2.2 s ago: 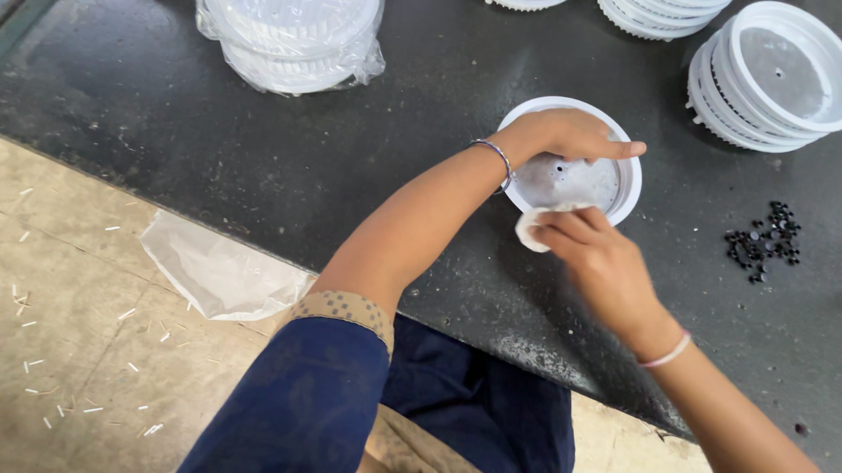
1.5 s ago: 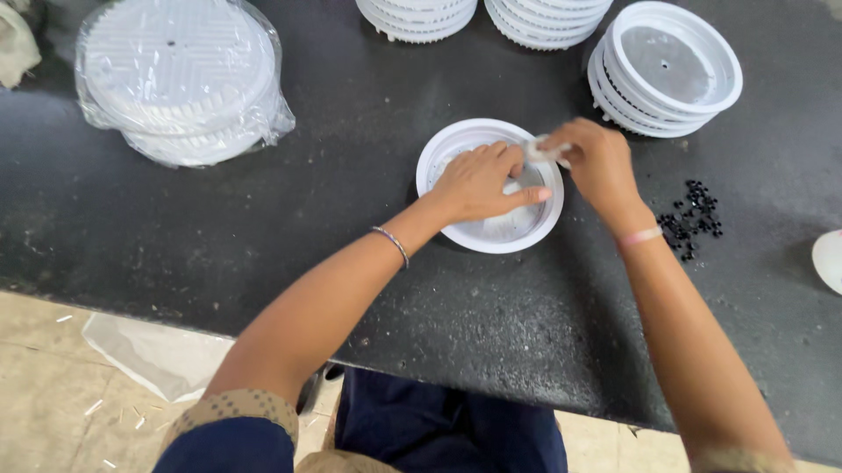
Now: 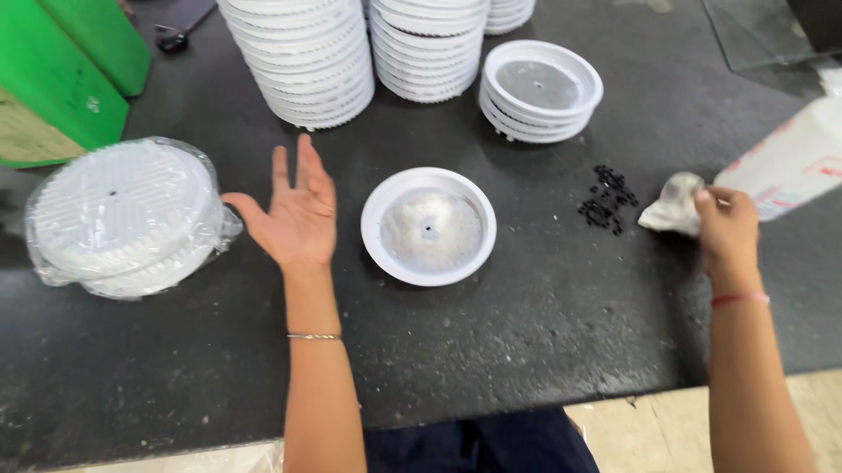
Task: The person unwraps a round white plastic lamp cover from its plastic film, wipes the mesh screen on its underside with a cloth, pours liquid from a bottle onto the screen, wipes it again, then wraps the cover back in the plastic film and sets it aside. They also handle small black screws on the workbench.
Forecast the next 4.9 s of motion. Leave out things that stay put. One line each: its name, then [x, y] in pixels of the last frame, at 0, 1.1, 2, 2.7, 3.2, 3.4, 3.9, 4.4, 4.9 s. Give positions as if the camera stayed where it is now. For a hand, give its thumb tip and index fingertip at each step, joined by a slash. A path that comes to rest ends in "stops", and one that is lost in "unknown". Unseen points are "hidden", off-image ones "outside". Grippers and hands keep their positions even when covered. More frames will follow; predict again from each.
white round lamp housing: [429, 226] [427, 218] [448, 229] [458, 233] stops
left hand: [214, 198]/[278, 149] [265, 183]/[311, 165] [364, 179]/[422, 183] [375, 181]/[427, 183] stops
right hand: [699, 191]/[707, 189] [412, 267]/[411, 247] [514, 177]/[485, 188] [579, 176]/[610, 163] [559, 182]/[584, 157] [537, 192]/[563, 160] [564, 183]/[575, 159] [567, 186]/[573, 176] [575, 183]/[575, 174]

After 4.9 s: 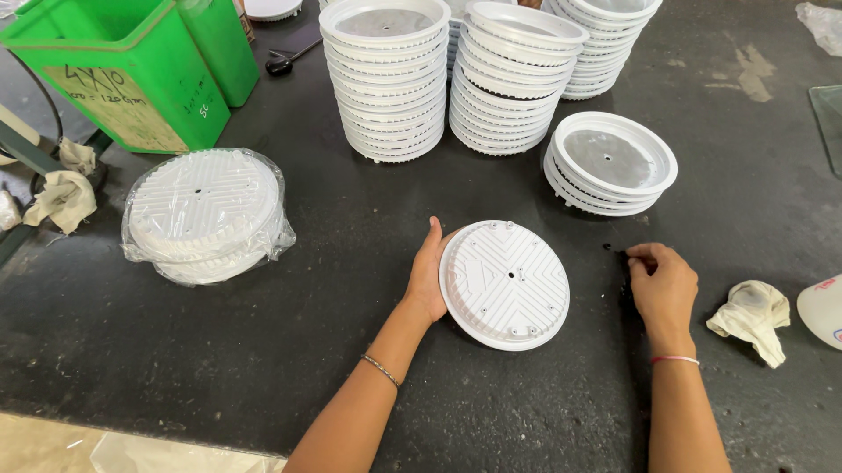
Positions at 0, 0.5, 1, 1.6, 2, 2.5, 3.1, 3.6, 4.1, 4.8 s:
small black screw plug: [606, 246] [606, 246] [604, 248] [561, 250] [516, 277] [516, 277] [518, 278] [523, 281] [527, 284] [517, 281]
right hand: [633, 261]/[635, 251] [617, 259]/[616, 248] [619, 260]/[622, 250] [567, 262]/[569, 247] [522, 287]/[515, 270] [522, 287]/[515, 269] [544, 267]/[561, 228] [529, 286]/[563, 230] [530, 287]/[570, 227] [534, 274]/[570, 223]

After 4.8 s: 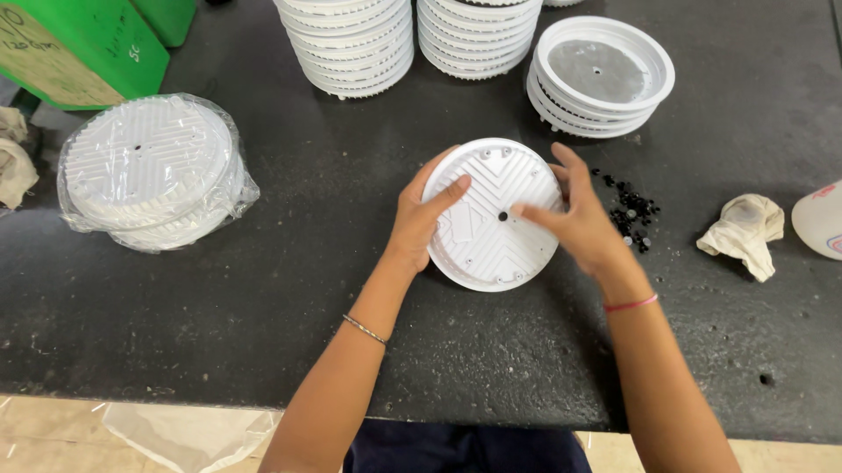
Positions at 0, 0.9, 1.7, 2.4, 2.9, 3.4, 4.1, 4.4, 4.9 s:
white round lamp housing: [493, 214] [582, 48] [616, 51] [608, 54] stops
white round lamp housing: [147, 162] [147, 162] [147, 162] [147, 162] [163, 156] [162, 154] [167, 142] [181, 148] [384, 130]
clear plastic film bag: [153, 167] [153, 167] [153, 167] [153, 167] [169, 160] [165, 158] [170, 148] [180, 156] [383, 136]
left hand: [466, 182]/[462, 156] [331, 133]/[360, 105] [356, 126]/[399, 104] [332, 122]/[342, 91] [159, 170]/[105, 221] [162, 174]/[99, 207] [184, 173]/[109, 188] [176, 180]/[125, 194] [346, 141]/[323, 126]
right hand: [519, 206]/[557, 149] [614, 119]/[627, 96] [612, 90]/[611, 72] [559, 153]/[576, 112] [575, 171]/[582, 159] [533, 184]/[539, 166] [599, 161]/[613, 144] [617, 143]/[573, 142] [669, 152]/[619, 154]

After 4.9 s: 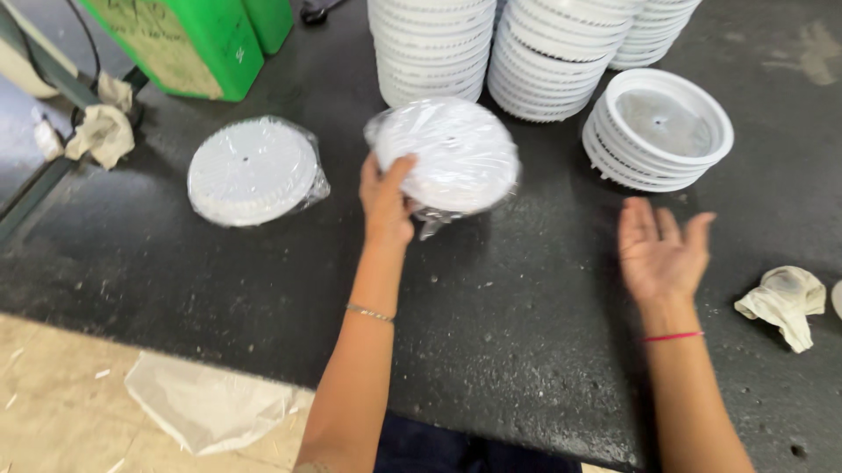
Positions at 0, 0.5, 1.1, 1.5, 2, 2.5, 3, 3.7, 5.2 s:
white round lamp housing: [445, 155] [527, 188] [543, 208] [545, 210] [534, 211] [549, 239] [508, 220] [499, 223] [460, 236]
white round lamp housing: hidden hidden [556, 234] [560, 233] [574, 239] [589, 246] [555, 240] [545, 246] [485, 261]
clear plastic film bag: [442, 160] [523, 191] [542, 215] [543, 215] [527, 216] [549, 248] [506, 226] [495, 226] [465, 245]
left hand: [410, 159]/[388, 142] [503, 204]/[482, 144] [529, 248]/[528, 162] [522, 205]/[528, 178] [454, 163]/[515, 166] [550, 230]/[551, 181] [541, 236]/[555, 194] [544, 231]/[540, 220] [526, 221]/[524, 216]
right hand: [713, 217]/[660, 213] [556, 225]/[604, 185] [539, 245]/[615, 178] [540, 240]/[612, 179] [601, 220]/[605, 181] [608, 233]/[597, 176] [549, 259]/[572, 181] [551, 238]/[559, 223] [515, 254]/[523, 221]

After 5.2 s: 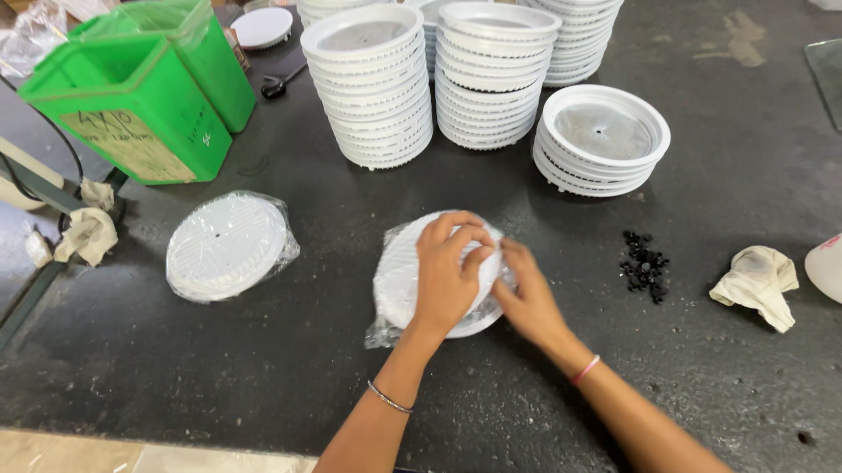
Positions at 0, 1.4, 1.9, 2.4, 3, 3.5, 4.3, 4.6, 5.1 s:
white round lamp housing: [434, 271] [439, 273] [447, 277] [456, 272] [466, 270] [474, 254] [508, 217] [512, 213] [520, 211]
white round lamp housing: [454, 294] [460, 291] [460, 291] [464, 288] [468, 293] [477, 275] [506, 245] [508, 235] [513, 231]
clear plastic film bag: [441, 279] [460, 278] [472, 270] [478, 270] [482, 267] [400, 264] [361, 287] [257, 342] outside
left hand: [490, 247]/[487, 243] [498, 251]/[494, 248] [484, 243]/[480, 234] [378, 214]/[378, 221] [405, 217]/[409, 223] [333, 215]/[339, 219] [346, 298]/[339, 288] [225, 364]/[220, 320] [178, 449]/[142, 468]
right hand: [492, 279]/[494, 245] [516, 276]/[504, 250] [529, 247]/[565, 200] [535, 251]/[529, 251] [529, 249]/[518, 251] [539, 235]/[535, 246] [569, 220]/[559, 224] [572, 217]/[567, 224] [578, 222]/[571, 226]

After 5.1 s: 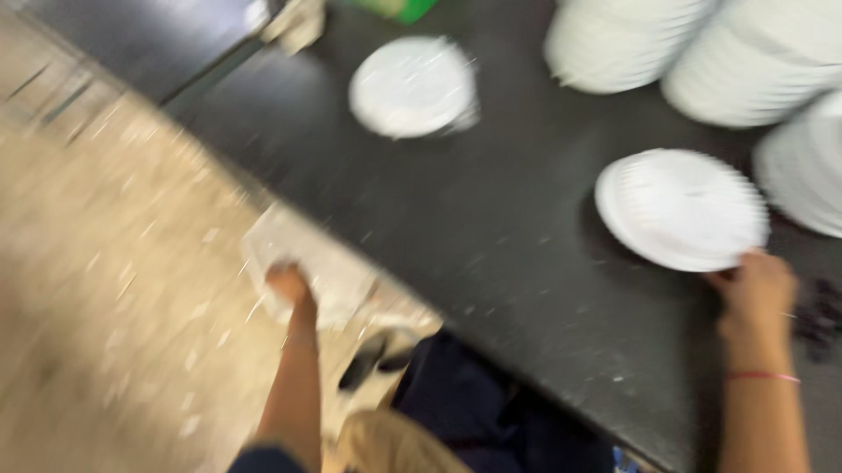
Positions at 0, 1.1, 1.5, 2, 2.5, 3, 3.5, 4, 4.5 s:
white round lamp housing: [684, 208] [683, 219] [683, 220] [678, 223] [667, 217] [656, 210] [652, 211] [663, 221] [622, 216]
clear plastic film bag: [282, 280] [368, 320] [367, 309] hidden hidden hidden hidden hidden hidden
left hand: [287, 239]/[259, 237] [386, 295]/[380, 293] [376, 274]/[359, 258] [392, 276]/[382, 275] [365, 287]/[365, 288] [378, 343]/[390, 347] [598, 146]/[601, 136] [608, 151]/[612, 162] [579, 152]/[576, 154]
right hand: [744, 250]/[732, 250] [752, 261]/[732, 264] [752, 263]/[733, 269] [751, 266]/[729, 274] [743, 259]/[744, 263] [728, 251]/[720, 251] [739, 259]/[743, 245] [749, 263]/[746, 243] [743, 262]/[728, 252]

